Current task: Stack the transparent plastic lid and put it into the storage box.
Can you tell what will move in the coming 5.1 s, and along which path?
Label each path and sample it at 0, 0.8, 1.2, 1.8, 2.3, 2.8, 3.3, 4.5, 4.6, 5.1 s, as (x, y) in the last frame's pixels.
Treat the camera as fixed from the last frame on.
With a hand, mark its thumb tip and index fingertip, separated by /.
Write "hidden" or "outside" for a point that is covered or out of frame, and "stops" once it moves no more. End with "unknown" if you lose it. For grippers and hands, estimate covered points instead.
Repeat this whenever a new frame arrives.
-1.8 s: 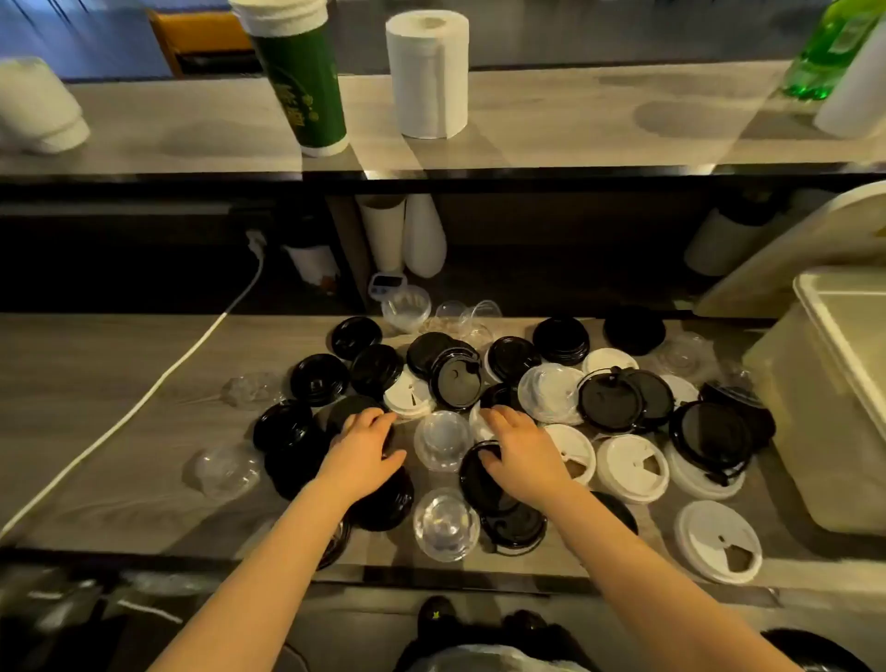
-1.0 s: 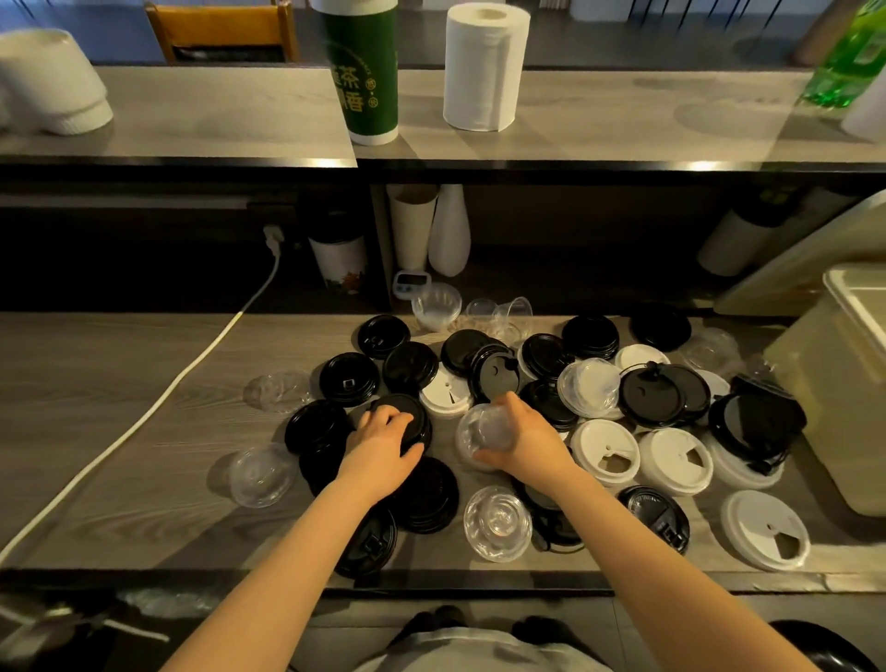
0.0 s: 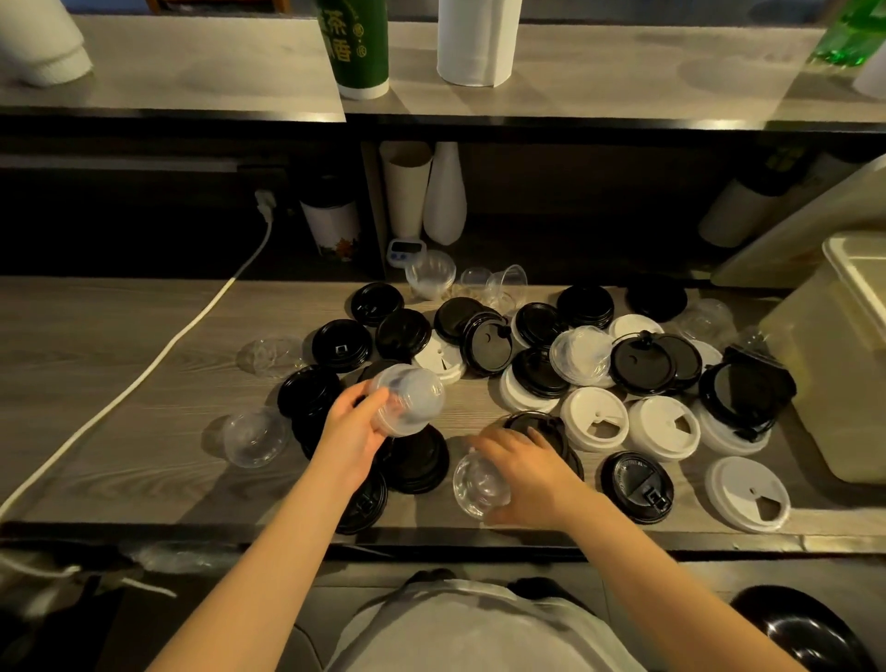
transparent plastic lid: (407, 398) (415, 408) (448, 421) (600, 350) outside outside (852, 318) hidden hidden (844, 328)
transparent plastic lid: (480, 484) (479, 416) (466, 417) (615, 346) outside outside (841, 320) hidden hidden hidden
left hand: (388, 391)/(383, 378) (403, 395)/(402, 382) (431, 385)/(454, 392) (587, 318)/(589, 320) outside outside (877, 291)/(833, 242) (820, 270)/(790, 237) (800, 272)/(773, 238) (708, 314)/(694, 279)
right hand: (478, 510)/(466, 434) (459, 449)/(482, 377) (446, 454)/(464, 381) (643, 354)/(642, 296) outside outside (868, 297)/(864, 300) (884, 294)/(877, 279) outside (767, 313)/(767, 280)

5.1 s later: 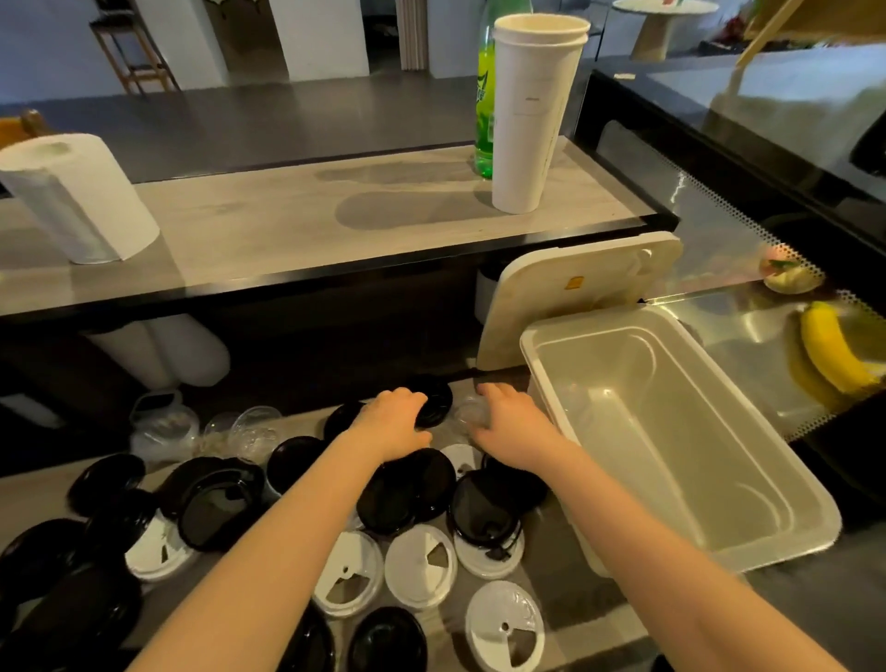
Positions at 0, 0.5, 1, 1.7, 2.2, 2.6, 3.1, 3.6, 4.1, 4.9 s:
transparent plastic lid: (468, 413) (473, 416) (470, 395) (417, 415) (420, 438) (418, 449) (354, 470) (145, 503) (39, 495) (63, 506)
transparent plastic lid: (495, 442) (495, 442) (496, 436) (462, 389) (453, 426) (426, 445) (354, 471) hidden hidden hidden
transparent plastic lid: (256, 432) (256, 432) (256, 432) (256, 432) (256, 432) (256, 432) (256, 432) (256, 432) (248, 423) (73, 495)
left hand: (430, 432)/(424, 391) (463, 423)/(462, 385) (472, 407)/(462, 367) (444, 438)/(419, 389) (416, 428)/(404, 397) (392, 430)/(420, 418) (332, 460)/(343, 450) (122, 492)/(128, 477) (30, 488)/(23, 479) (0, 481)/(78, 477)
right hand: (469, 426)/(476, 385) (493, 443)/(504, 413) (492, 440)/(500, 419) (443, 400)/(453, 364) (429, 448)/(439, 393) (409, 482)/(422, 409) (360, 467)/(356, 429) (231, 467)/(240, 447) (238, 440)/(252, 440) (76, 471)/(69, 474)

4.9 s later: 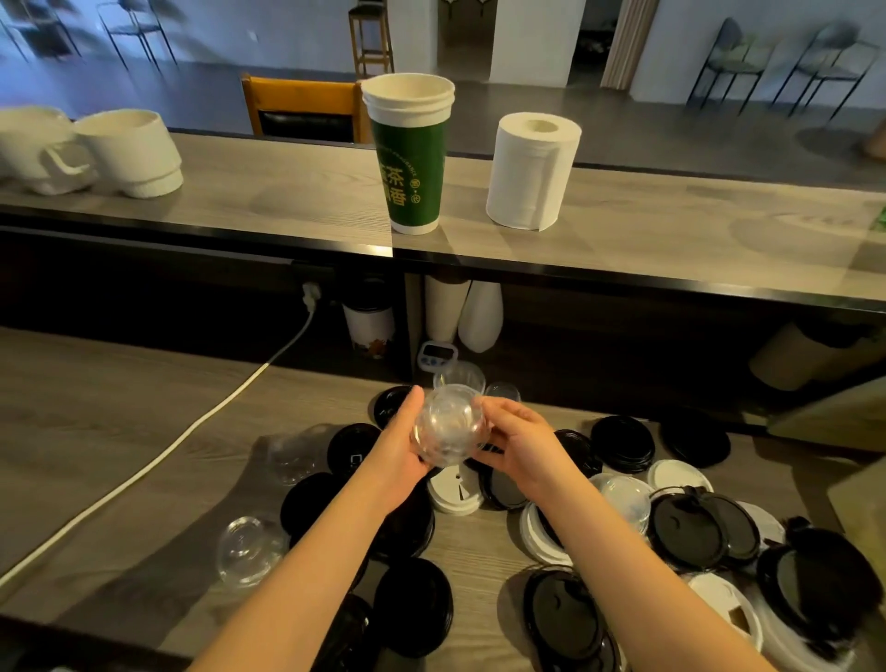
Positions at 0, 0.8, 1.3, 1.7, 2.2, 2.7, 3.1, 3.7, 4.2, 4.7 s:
transparent plastic lid: (446, 427) (399, 419) (404, 408) (422, 424) (408, 466) (377, 498) (383, 496) (370, 523) (381, 504) (408, 485)
transparent plastic lid: (501, 395) (504, 395) (502, 393) (489, 388) (413, 458) (385, 484) hidden hidden hidden hidden
transparent plastic lid: (251, 550) (251, 550) (251, 550) (251, 550) (251, 550) (251, 550) (245, 543) (242, 528) (355, 488) (396, 476)
left hand: (421, 389)/(454, 405) (409, 408)/(388, 396) (402, 397)/(393, 391) (412, 399)/(418, 400) (398, 438)/(413, 438) (360, 482)/(374, 473) (275, 558)/(219, 522) (261, 541)/(215, 520) (369, 517)/(340, 465) (400, 505)/(384, 450)
right hand: (479, 403)/(466, 403) (507, 400)/(513, 378) (498, 400)/(510, 378) (487, 394)/(502, 354) (400, 484)/(402, 421) (355, 539)/(359, 460) (365, 532)/(382, 458) (352, 565)/(372, 483) (360, 545)/(375, 467) (428, 506)/(422, 442)

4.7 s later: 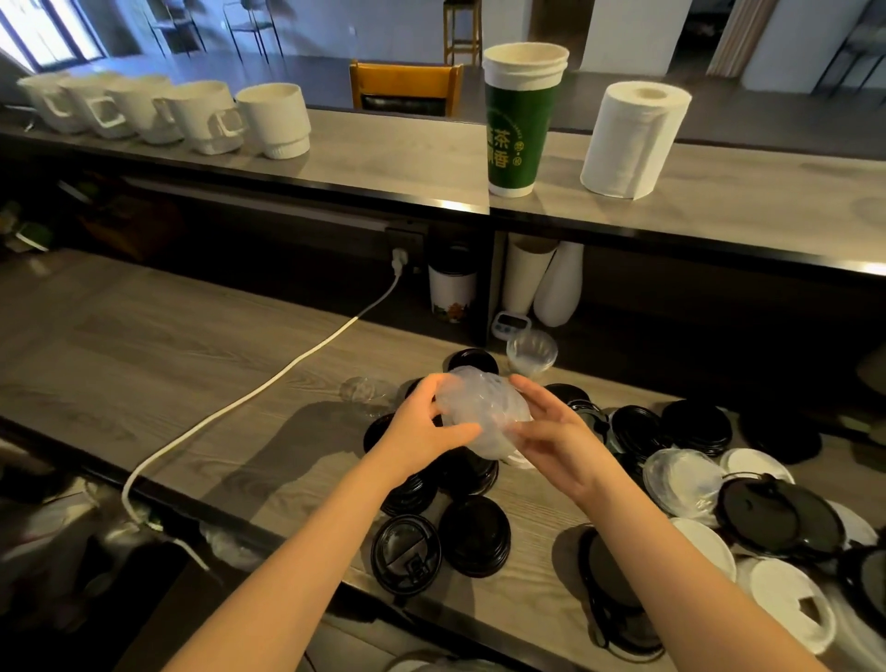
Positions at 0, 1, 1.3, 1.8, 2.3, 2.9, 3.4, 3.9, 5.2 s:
transparent plastic lid: (487, 416) (489, 387) (490, 381) (497, 377) (502, 377) (526, 411) (491, 387) (459, 363) (517, 404)
transparent plastic lid: (367, 394) (367, 394) (359, 386) (412, 359) (494, 367) (524, 400) hidden hidden hidden
transparent plastic lid: (532, 352) (532, 352) (532, 352) (532, 352) (532, 352) (532, 352) (532, 352) (518, 352) (585, 358)
left hand: (480, 430)/(467, 384) (400, 399)/(372, 359) (393, 400)/(366, 365) (428, 359)/(409, 331) (507, 380)/(484, 337) (497, 367)/(519, 383) (480, 356)/(490, 364) (446, 340)/(458, 345) (506, 375)/(523, 382)
right hand: (504, 435)/(502, 382) (489, 367)/(499, 361) (482, 363)/(497, 357) (488, 358)/(505, 353) (528, 346)/(512, 345) (551, 383)/(533, 379) (533, 363)/(528, 371) (520, 368)/(516, 328) (567, 368)/(602, 351)

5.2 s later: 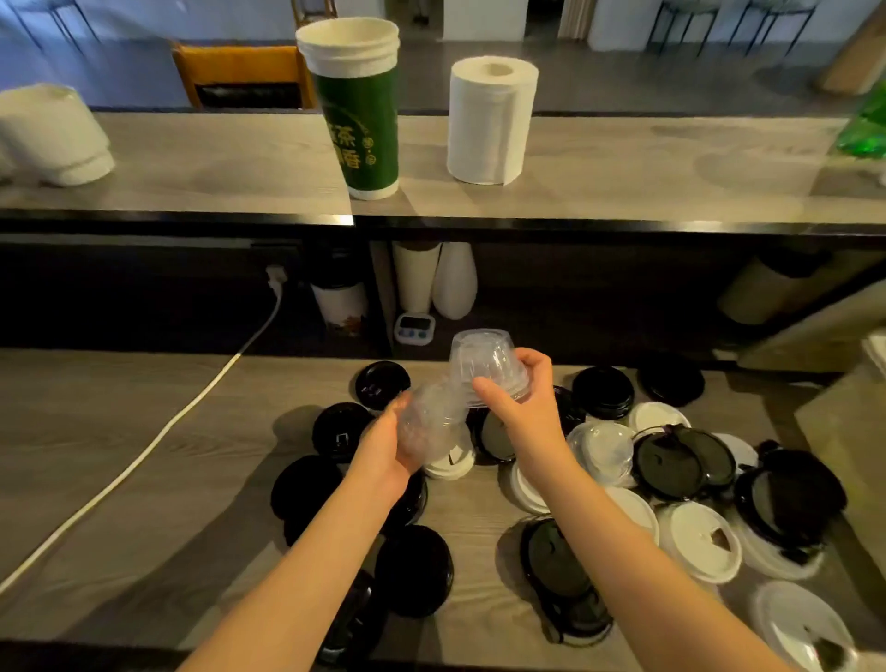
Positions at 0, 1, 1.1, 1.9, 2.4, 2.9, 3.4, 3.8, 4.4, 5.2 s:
transparent plastic lid: (431, 423) (623, 455) (622, 449) (506, 458) (571, 466) (690, 452) outside outside outside outside
transparent plastic lid: (486, 366) (634, 421) (628, 414) (513, 426) hidden hidden hidden hidden hidden hidden
transparent plastic lid: (604, 452) hidden hidden (594, 446) (650, 432) (741, 448) outside outside outside outside
left hand: (413, 395)/(432, 397) (598, 410)/(615, 416) (596, 402)/(613, 410) (486, 427)/(499, 416) (575, 432)/(544, 435) (697, 449)/(641, 423) outside outside outside outside
right hand: (468, 384)/(501, 356) (626, 470)/(647, 408) (639, 466)/(654, 407) (590, 472)/(589, 417) (636, 459)/(638, 400) (729, 493)/(727, 394) outside outside outside outside

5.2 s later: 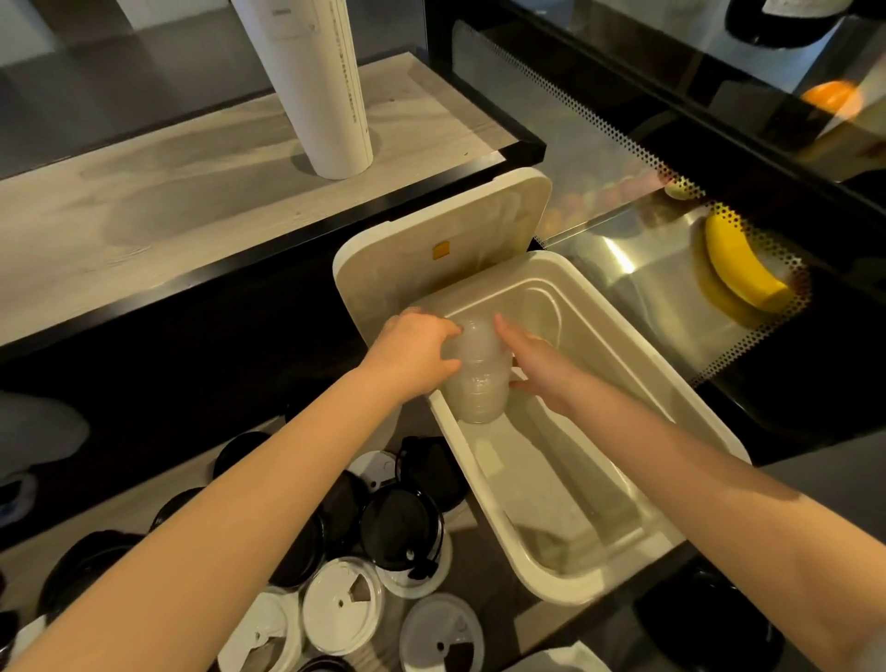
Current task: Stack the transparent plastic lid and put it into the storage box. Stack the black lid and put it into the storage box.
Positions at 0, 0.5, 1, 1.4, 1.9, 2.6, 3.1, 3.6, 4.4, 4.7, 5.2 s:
left hand: (460, 358)/(458, 321) (464, 360)/(451, 336) (439, 356)/(428, 318) (301, 443)/(291, 389) outside/(193, 614) outside outside outside outside outside outside
right hand: (489, 315)/(482, 322) (482, 325)/(470, 332) (489, 317)/(491, 314) (410, 402)/(410, 357) (270, 649)/(264, 585) outside outside outside outside outside outside

